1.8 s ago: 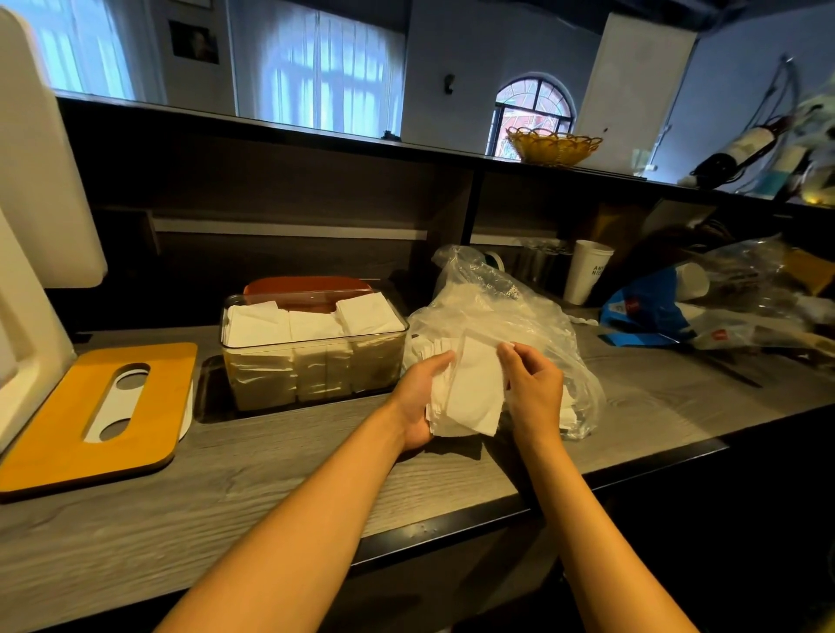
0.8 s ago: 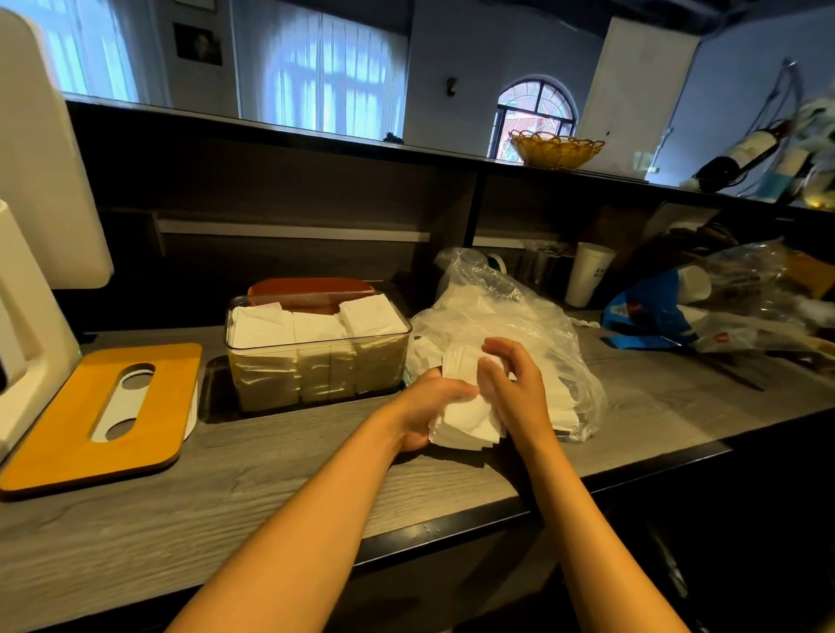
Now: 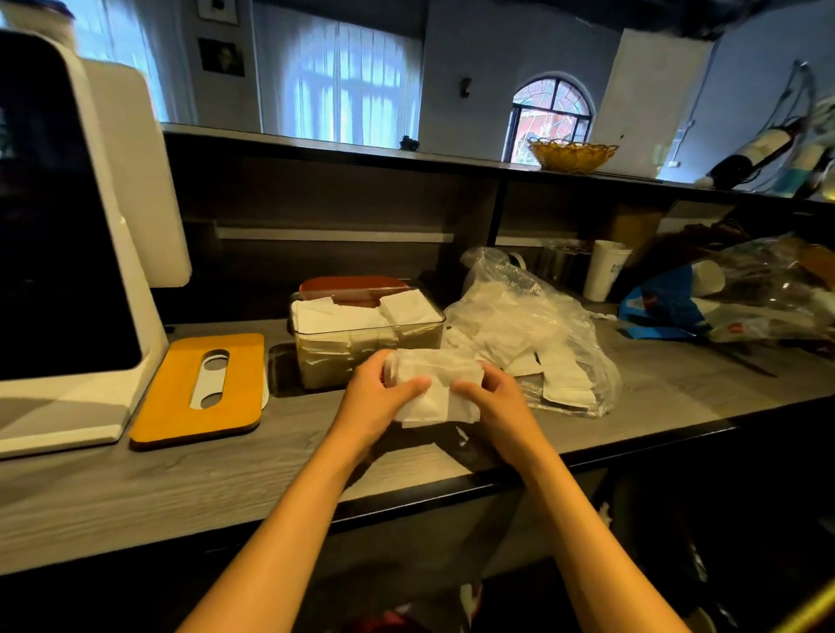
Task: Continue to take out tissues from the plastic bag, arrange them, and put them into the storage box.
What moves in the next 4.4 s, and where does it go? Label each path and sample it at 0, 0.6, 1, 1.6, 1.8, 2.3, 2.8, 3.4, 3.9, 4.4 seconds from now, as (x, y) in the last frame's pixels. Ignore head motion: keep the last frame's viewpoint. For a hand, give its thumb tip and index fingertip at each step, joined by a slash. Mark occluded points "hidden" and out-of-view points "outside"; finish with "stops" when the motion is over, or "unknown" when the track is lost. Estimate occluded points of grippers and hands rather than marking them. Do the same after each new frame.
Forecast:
stack of white folded tissues: (434, 385) (342, 406) (342, 412) (338, 417) (341, 421) (356, 436) (340, 422) (325, 399) (347, 414) (349, 420)
left hand: (427, 375)/(416, 354) (323, 388)/(306, 378) (306, 376)/(309, 378) (306, 376)/(309, 377) (300, 380)/(306, 380) (364, 420)/(358, 396) (330, 417)/(336, 409) (313, 376)/(306, 376) (316, 396)/(317, 374) (312, 378)/(320, 376)
right hand: (452, 383)/(447, 366) (351, 375)/(355, 369) (355, 373)/(352, 373) (344, 376)/(335, 389) (350, 373)/(345, 398) (384, 367)/(374, 416) (345, 391)/(350, 369) (326, 409)/(318, 391) (356, 397)/(358, 373) (361, 382)/(362, 388)

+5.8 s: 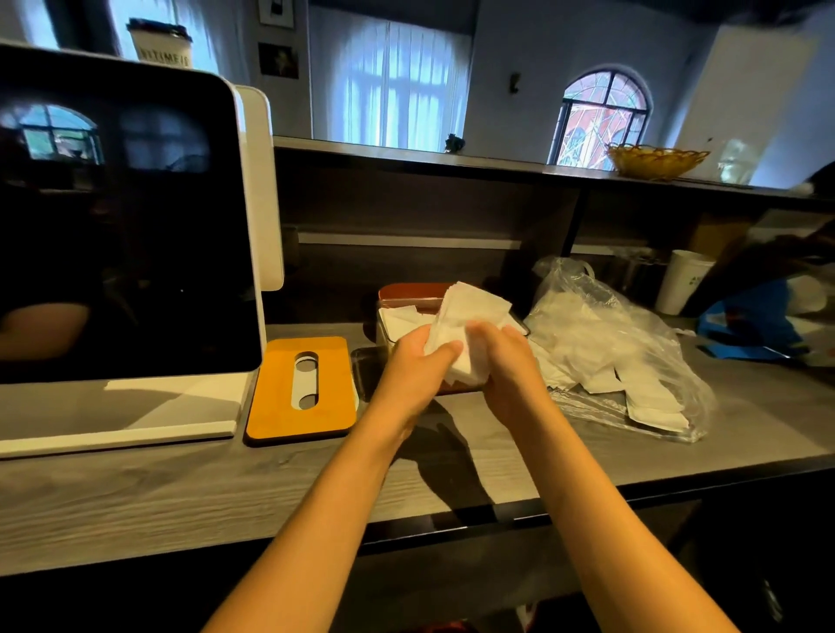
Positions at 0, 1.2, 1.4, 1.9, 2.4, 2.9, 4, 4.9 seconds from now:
stack of white folded tissues: (466, 332) (447, 319) (440, 326) (450, 321) stops
stack of white folded tissues: (651, 397) (651, 397) (651, 397) (651, 397) (651, 397) hidden (580, 378) (552, 413)
left hand: (455, 333)/(456, 318) (378, 311)/(373, 297) (380, 308)/(376, 296) (405, 307)/(411, 287) (561, 371)/(580, 373) (587, 362)/(578, 353) (588, 368)/(574, 350) (570, 396)/(582, 394)
right hand: (470, 320)/(473, 320) (451, 264)/(460, 258) (433, 282)/(433, 302) (484, 277)/(467, 279) (613, 359)/(599, 358) (598, 398)/(613, 395) (620, 348)/(606, 355) (598, 370)/(598, 364)

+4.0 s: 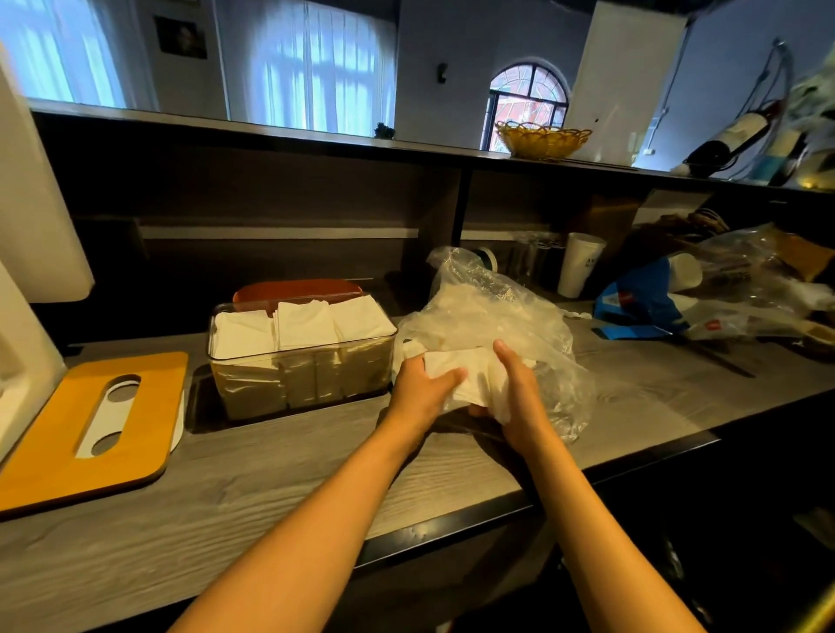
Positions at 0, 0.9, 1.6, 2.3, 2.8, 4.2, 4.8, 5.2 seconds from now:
stack of white folded tissues: (463, 376) (433, 418) (437, 430) (395, 404) (401, 405) (418, 396) (422, 403) (428, 407)
left hand: (462, 367)/(451, 347) (441, 401)/(457, 397) (454, 394)/(469, 398) (383, 367)/(411, 378) (388, 367)/(416, 379) (383, 349)/(425, 363) (409, 372)/(428, 374) (423, 404)/(435, 386)
right hand: (492, 343)/(479, 351) (471, 369)/(472, 361) (453, 382)/(445, 355) (428, 355)/(443, 330) (433, 353)/(438, 369) (430, 348)/(418, 363) (419, 368)/(424, 346) (448, 360)/(439, 390)

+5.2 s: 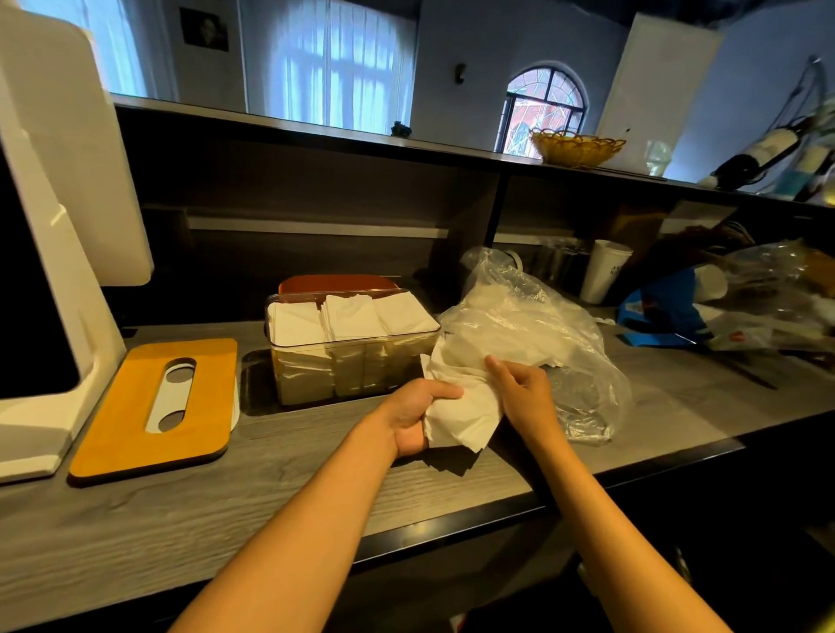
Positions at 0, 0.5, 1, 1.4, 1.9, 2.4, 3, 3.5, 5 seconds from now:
stack of white folded tissues: (462, 402) (464, 411) (475, 417) (476, 414) (465, 392) (470, 388) (476, 386) (467, 393) (467, 387)
left hand: (464, 398)/(475, 382) (466, 367)/(482, 379) (471, 389)/(485, 391) (480, 418)/(493, 391) (450, 354)/(474, 357) (461, 386)/(465, 369) (455, 382)/(458, 368) (460, 377)/(466, 373) (463, 403)/(470, 374)
right hand: (489, 358)/(480, 386) (483, 365)/(460, 367) (471, 361)/(476, 334) (485, 343)/(489, 339) (508, 350)/(499, 353) (514, 367)/(511, 366) (524, 364)/(528, 354) (495, 375)/(492, 370) (509, 376)/(509, 370)

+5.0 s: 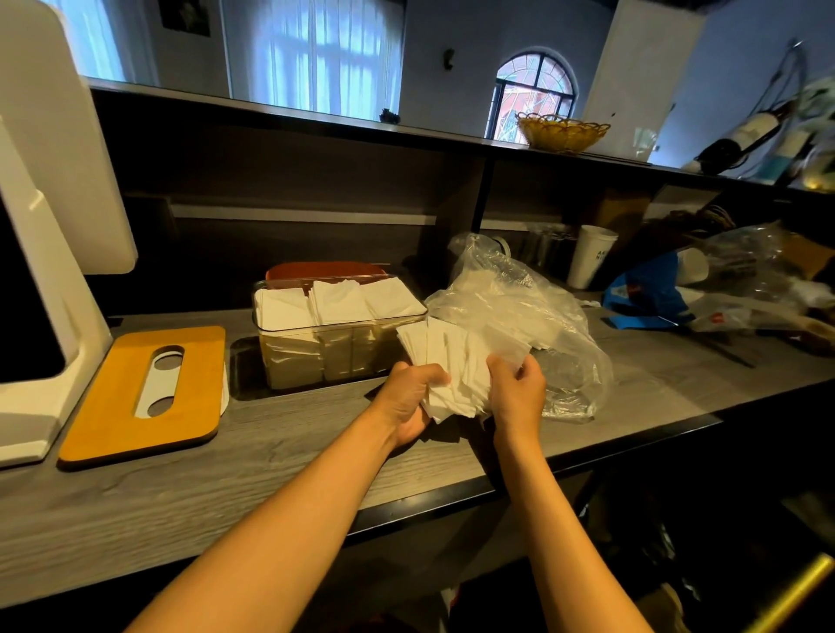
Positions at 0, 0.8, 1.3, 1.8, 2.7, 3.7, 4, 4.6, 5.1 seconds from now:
left hand: (450, 384)/(457, 356) (443, 383)/(453, 355) (444, 382)/(449, 357) (441, 378)/(452, 360) (435, 342)/(452, 337) (442, 350)/(455, 343) (430, 340)/(447, 333) (434, 332)/(458, 338) (447, 356)/(452, 351)
right hand: (495, 357)/(494, 351) (470, 358)/(469, 366) (480, 358)/(491, 344) (520, 330)/(512, 324) (490, 340)/(490, 333) (478, 353)/(475, 350) (505, 345)/(517, 335) (460, 351)/(470, 332) (470, 357)/(469, 328)

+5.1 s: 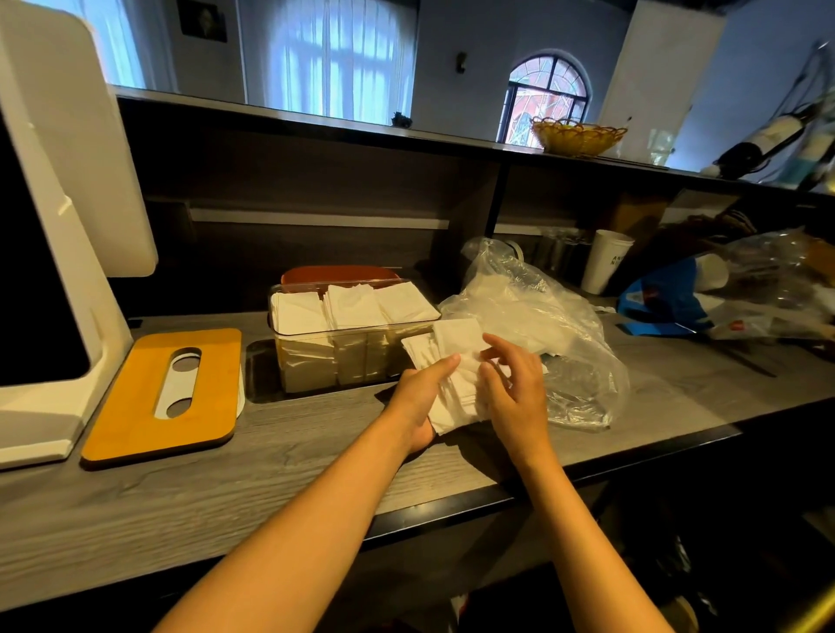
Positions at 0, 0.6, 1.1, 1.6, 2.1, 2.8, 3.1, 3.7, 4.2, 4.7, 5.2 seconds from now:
stack of white folded tissues: (455, 375) (460, 375) (468, 374) (473, 376) (468, 383) (472, 376) (471, 387) (475, 392) (470, 405) (443, 392) (332, 402)
left hand: (461, 362)/(466, 357) (450, 350)/(472, 355) (473, 380)/(474, 372) (451, 359)/(464, 355) (439, 348)/(465, 353) (434, 346)/(438, 350) (439, 343)/(460, 348) (463, 349)/(483, 357) (483, 381)/(491, 374) (438, 404)/(431, 374) (299, 391)/(300, 364)
right hand: (485, 363)/(483, 334) (485, 365)/(484, 361) (486, 360)/(480, 359) (516, 356)/(510, 351) (478, 370)/(477, 357) (529, 354)/(531, 344) (484, 374)/(481, 357) (492, 367)/(485, 355) (481, 367)/(469, 358) (473, 364)/(476, 352) (350, 410)/(362, 370)

